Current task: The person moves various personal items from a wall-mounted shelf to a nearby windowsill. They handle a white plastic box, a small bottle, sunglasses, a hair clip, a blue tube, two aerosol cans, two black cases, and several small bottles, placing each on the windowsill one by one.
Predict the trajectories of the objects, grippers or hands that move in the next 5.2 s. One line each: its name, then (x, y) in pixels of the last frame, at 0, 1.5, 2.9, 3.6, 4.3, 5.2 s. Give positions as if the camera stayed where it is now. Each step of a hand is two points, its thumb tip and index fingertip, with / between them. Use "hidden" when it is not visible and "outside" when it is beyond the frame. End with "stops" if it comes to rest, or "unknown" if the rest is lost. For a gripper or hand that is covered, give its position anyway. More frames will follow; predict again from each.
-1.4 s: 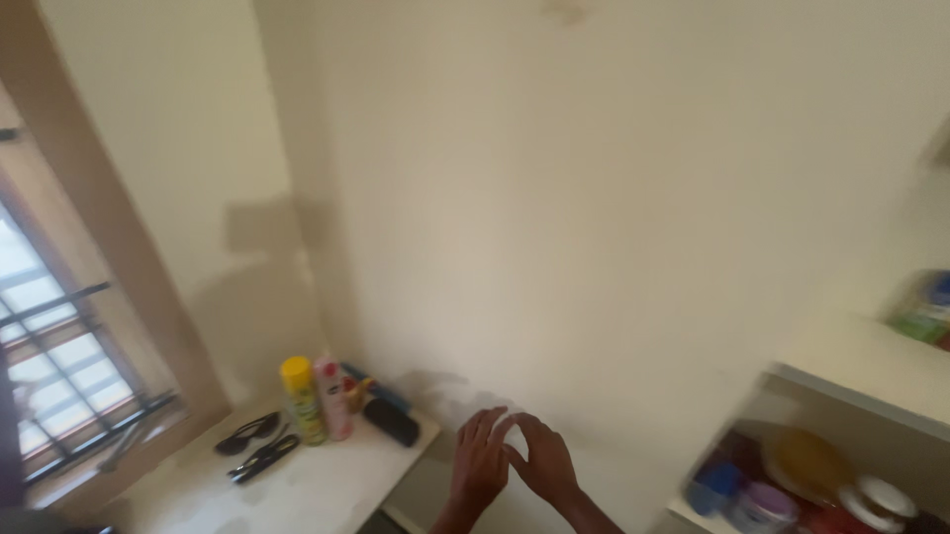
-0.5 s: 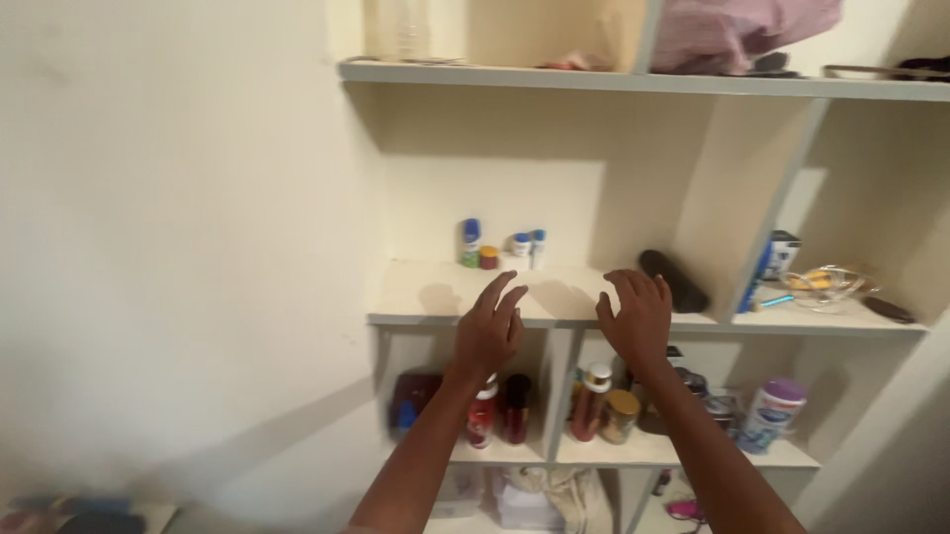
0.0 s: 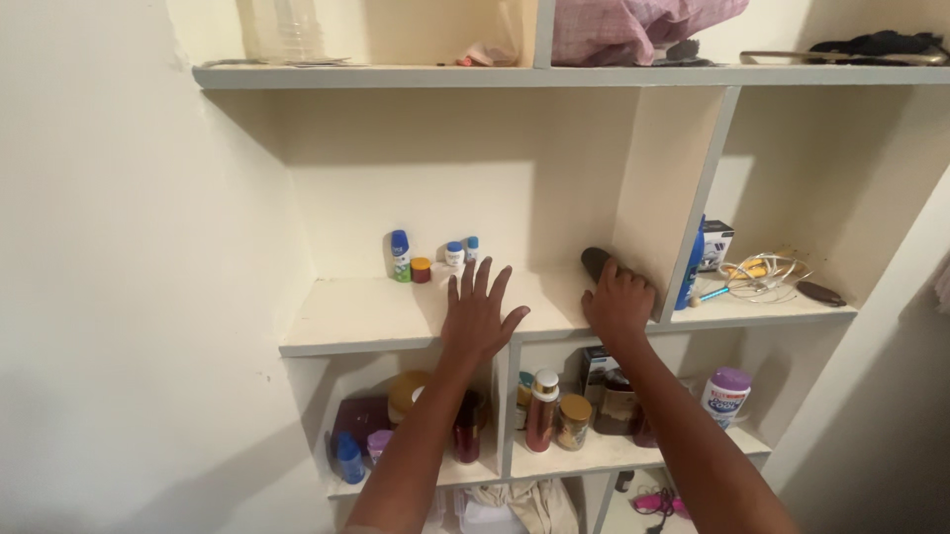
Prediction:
black glasses case: (603, 268) (486, 295) outside outside outside outside
left hand: (525, 309)/(505, 266) (474, 319)/(454, 270) outside outside outside outside
right hand: (591, 294)/(616, 264) (529, 302)/(517, 273) outside outside outside outside

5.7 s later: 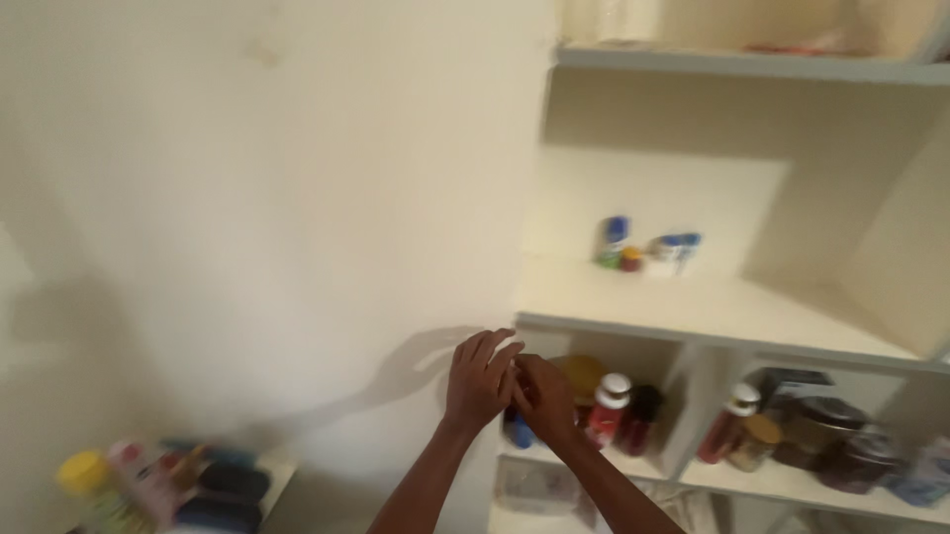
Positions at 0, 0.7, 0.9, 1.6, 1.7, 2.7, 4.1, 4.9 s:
small green-labelled bottle with dark blue cap: (613, 242) (613, 242) (613, 242) (611, 245) (609, 251) (605, 255) (602, 255) (588, 258)
left hand: (508, 363)/(517, 345) (609, 276)/(598, 237) (606, 281)/(592, 241) (601, 282)/(589, 243) (600, 282)/(588, 245) (605, 274)/(597, 233) (601, 286)/(593, 246) (578, 277)/(577, 234)
right hand: (511, 382)/(517, 361) (634, 256)/(636, 223) (612, 271)/(626, 215) (613, 259)/(618, 233) (612, 257)/(615, 242) (616, 263)/(616, 225) (599, 270)/(605, 238) (605, 259)/(602, 235)

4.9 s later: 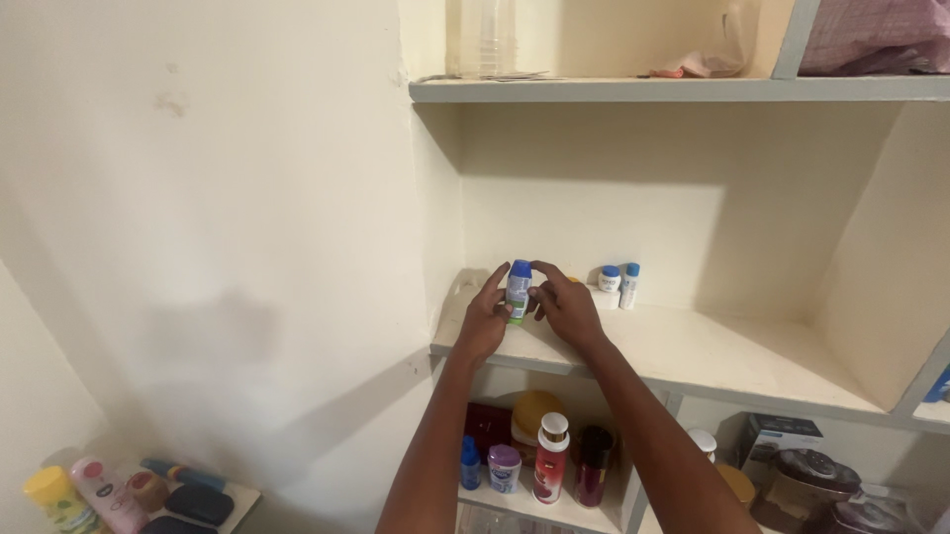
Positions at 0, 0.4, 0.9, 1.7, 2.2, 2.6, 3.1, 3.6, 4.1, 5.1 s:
small green-labelled bottle with dark blue cap: (518, 291) (518, 292) (514, 290) (501, 304) (245, 393) (54, 520) outside outside outside outside
left hand: (508, 310)/(507, 265) (513, 309)/(506, 263) (531, 316)/(503, 269) (529, 315)/(511, 286) (346, 379)/(325, 348) (149, 516)/(121, 497) outside outside outside (249, 423)/(250, 407)
right hand: (532, 292)/(531, 266) (537, 290)/(531, 266) (530, 295)/(529, 279) (527, 307)/(526, 288) (345, 369)/(341, 347) (143, 509)/(142, 483) outside outside outside/(134, 533) (271, 510)/(275, 484)

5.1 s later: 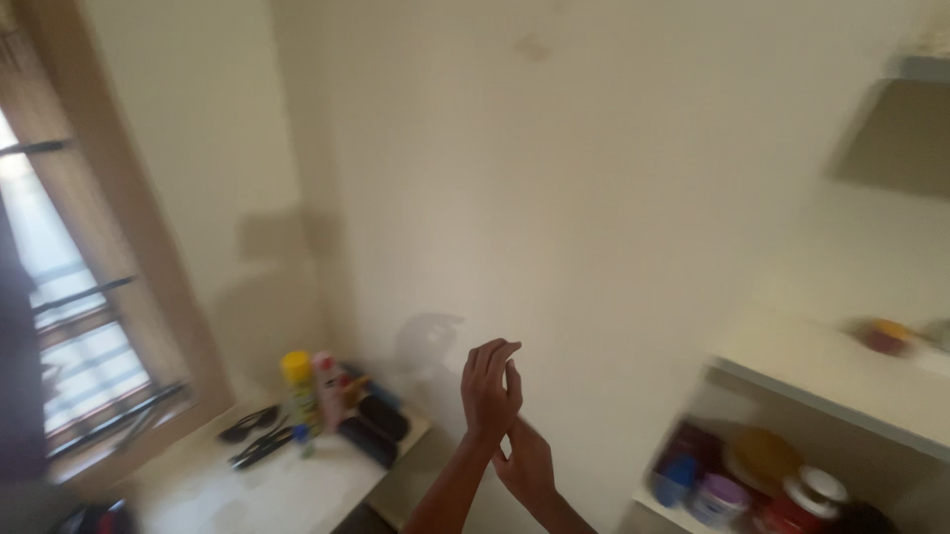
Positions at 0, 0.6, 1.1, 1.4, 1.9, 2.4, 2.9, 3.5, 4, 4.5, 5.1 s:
left hand: (510, 361)/(516, 346) (872, 387)/(888, 366) (939, 398)/(923, 339) (929, 402)/(917, 341) (932, 411)/(940, 351) (934, 428)/outside outside outside outside (946, 422)/outside outside
right hand: (490, 443)/(496, 420) (890, 451)/(909, 418) outside (945, 405)/outside outside outside/(949, 358) outside outside/(931, 366) outside/(932, 371) (946, 400)/(927, 370) outside/(926, 367)

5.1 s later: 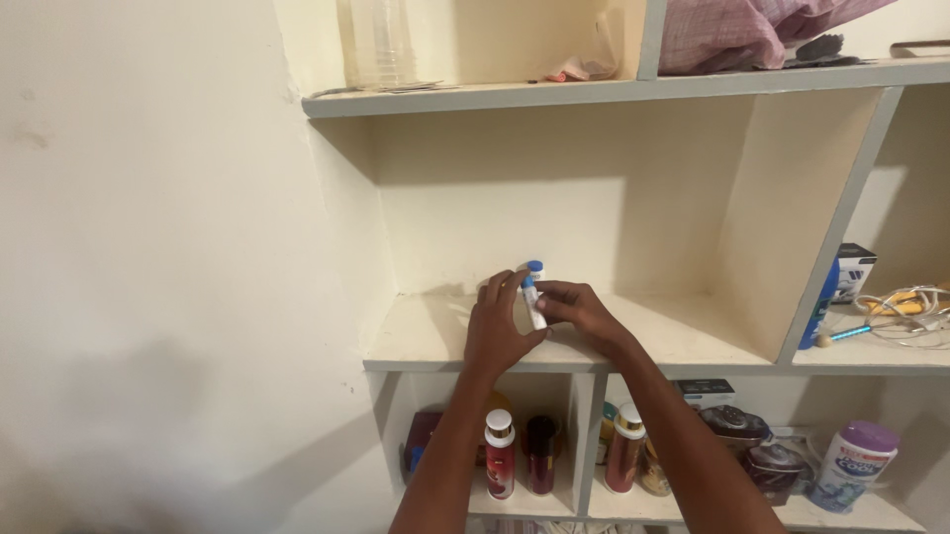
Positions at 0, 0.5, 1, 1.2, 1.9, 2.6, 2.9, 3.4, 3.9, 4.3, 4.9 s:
slim white bottle with light blue cap: (533, 304) (520, 299) (523, 295) (524, 295) (524, 295) (524, 296) (523, 295) (523, 303) (469, 329) (221, 410) outside
left hand: (544, 332)/(526, 268) (549, 325)/(504, 275) (537, 310)/(504, 285) (533, 305)/(504, 284) (531, 304)/(505, 285) (531, 305)/(505, 286) (530, 304)/(504, 285) (532, 313)/(509, 285) (479, 327)/(468, 298) (281, 397)/(264, 376) outside
right hand: (540, 303)/(530, 290) (536, 321)/(525, 296) (547, 289)/(534, 282) (550, 286)/(535, 282) (554, 292)/(536, 282) (553, 295)/(535, 282) (553, 293)/(536, 281) (547, 309)/(534, 283) (486, 328)/(485, 305) (297, 392)/(291, 366) outside

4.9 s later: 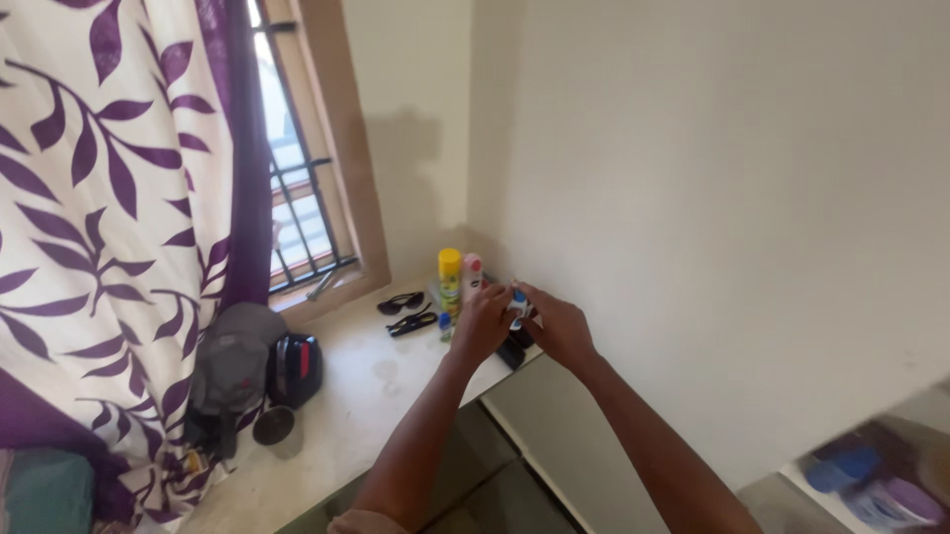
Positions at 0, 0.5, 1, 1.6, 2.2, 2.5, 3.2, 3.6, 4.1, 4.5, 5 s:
slim white bottle with light blue cap: (518, 306) (474, 313) (461, 303) (446, 309) (446, 309) (446, 309) hidden hidden hidden hidden hidden
left hand: (517, 311)/(515, 286) (450, 348)/(449, 323) (441, 340)/(440, 311) (436, 338)/(432, 304) (570, 275)/(570, 255) (842, 341)/(863, 315) outside outside outside outside outside
right hand: (521, 322)/(517, 281) (485, 329)/(485, 311) (474, 324)/(470, 308) (472, 324)/(467, 304) (566, 310)/(572, 286) (820, 361)/(853, 331) outside outside outside outside outside

